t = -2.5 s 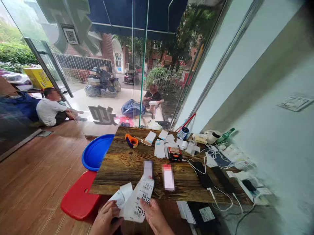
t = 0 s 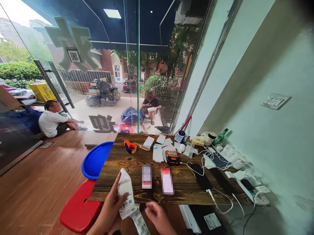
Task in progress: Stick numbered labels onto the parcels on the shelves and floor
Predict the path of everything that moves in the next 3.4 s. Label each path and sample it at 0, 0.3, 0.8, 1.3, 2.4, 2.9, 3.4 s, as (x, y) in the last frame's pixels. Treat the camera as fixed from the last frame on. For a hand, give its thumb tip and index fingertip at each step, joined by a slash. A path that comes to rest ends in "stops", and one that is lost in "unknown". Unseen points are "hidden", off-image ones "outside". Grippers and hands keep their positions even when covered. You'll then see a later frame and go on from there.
long strip of numbered labels: (128, 199) (129, 196) (138, 200) (145, 202) (140, 206) stops
number sticker 7007: hidden hidden hidden hidden (141, 203) (140, 201) (142, 193)
left hand: (126, 190)/(119, 173) (127, 186)/(124, 174) (133, 190)/(134, 180) (144, 208)/(135, 181) (131, 188)/(125, 172) (131, 185)/(124, 171) (142, 200)/(139, 182)
right hand: (144, 211)/(145, 206) (135, 194)/(138, 187) (145, 189)/(146, 186) (152, 182)/(152, 181) (143, 208)/(138, 205) (142, 206)/(137, 204) (144, 199)/(139, 195)

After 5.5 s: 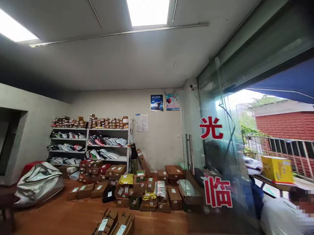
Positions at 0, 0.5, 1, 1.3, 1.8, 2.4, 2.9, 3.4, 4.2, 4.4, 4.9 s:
long strip of numbered labels: hidden hidden (84, 186) (85, 175) (89, 160) (93, 155) (104, 147) (112, 141) (119, 134) (122, 133) (123, 133)
number sticker 7007: hidden hidden (87, 178) (90, 163) (93, 152) (96, 152) (105, 145) (112, 140) (118, 132) (123, 127) (127, 124)
number sticker 7008: hidden hidden (85, 179) (88, 164) (91, 152) (94, 150) (104, 144) (111, 139) (118, 132) (121, 131) (122, 131)
number sticker 7009: hidden hidden (82, 191) (87, 172) (91, 157) (93, 155) hidden hidden (119, 134) (122, 132) (123, 133)
number sticker 7005: hidden hidden hidden (85, 176) (90, 159) (92, 155) hidden hidden (119, 135) (122, 133) (122, 132)
number sticker 7007 with bold text: hidden hidden hidden (83, 179) (89, 161) (91, 156) hidden hidden (119, 135) stops

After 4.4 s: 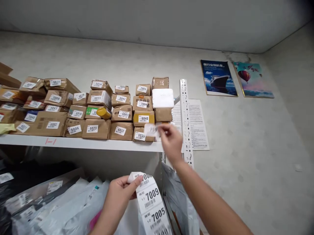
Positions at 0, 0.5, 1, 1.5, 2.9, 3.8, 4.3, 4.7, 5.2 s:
long strip of numbered labels: (150, 206) (150, 192) (144, 181) (153, 176) (160, 173) (155, 167) (142, 156) (145, 154) (144, 153)
number sticker 7007: (152, 130) (165, 116) stops
number sticker 7008: (144, 179) (149, 181) (144, 156) (151, 146) (165, 100) stops
number sticker 7009: (149, 196) (152, 196) (145, 167) (153, 155) (153, 135) (151, 128) (160, 82) (161, 78) (161, 81)
number sticker 7005: (156, 216) (149, 196) (144, 181) (153, 166) (155, 146) (153, 137) (144, 146) stops
number sticker 7007 with bold text: outside (137, 228) (144, 194) (154, 178) (157, 157) (154, 147) (143, 153) stops
left hand: (145, 177)/(143, 184) (148, 178)/(147, 188) (144, 151)/(144, 161) (157, 147)/(155, 149) (153, 143)/(154, 147) (145, 139)/(141, 146) (138, 142)/(133, 148) stops
right hand: (159, 130)/(157, 129) (164, 115)/(171, 106) (146, 151)/(145, 147) (155, 143)/(155, 143) (151, 138)/(152, 134) (156, 122)/(155, 123) (163, 81)/(161, 79) stops

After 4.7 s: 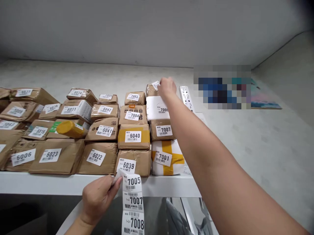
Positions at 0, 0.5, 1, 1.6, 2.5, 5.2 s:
long strip of numbered labels: (132, 205) (129, 203) (125, 202) (118, 217) hidden hidden
small brown cardboard box: (153, 90) (153, 90) (151, 91) (169, 70) hidden (156, 92)
number sticker 7009: (156, 85) (156, 88) (163, 85) (176, 80) hidden (155, 91)
number sticker 7005: (132, 183) (130, 185) (126, 195) (123, 195) hidden hidden
number sticker 7007 with bold text: (133, 202) (130, 206) (126, 217) (119, 219) hidden hidden
right hand: (159, 86)/(158, 86) (160, 87)/(159, 85) (145, 90)/(166, 78) (162, 76)/(175, 72) unknown

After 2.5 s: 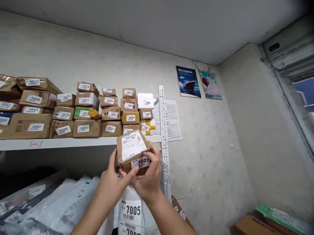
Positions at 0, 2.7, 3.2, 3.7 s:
long strip of numbered labels: (130, 217) hidden hidden outside
small brown cardboard box: (133, 151) (143, 90) stops
number sticker 7009: (141, 163) (143, 87) (143, 90) (144, 94)
right hand: (126, 168)/(144, 153) (142, 91)/(146, 84) (139, 99)/(135, 95) outside

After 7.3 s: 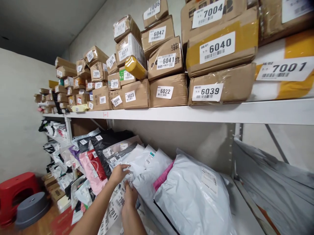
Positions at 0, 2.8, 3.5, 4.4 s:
long strip of numbered labels: (114, 208) outside outside (153, 231)
large pale grey mailer bag: (194, 198) (237, 180) (225, 214) (225, 214)
bright pink mailer bag: (163, 176) (163, 176) (171, 176) (169, 178)
left hand: (128, 171)/(129, 169) (244, 223)/(240, 205) (162, 188)/(162, 187) (159, 192)/(163, 193)
right hand: (125, 179)/(122, 185) outside outside (157, 205)/(151, 211)

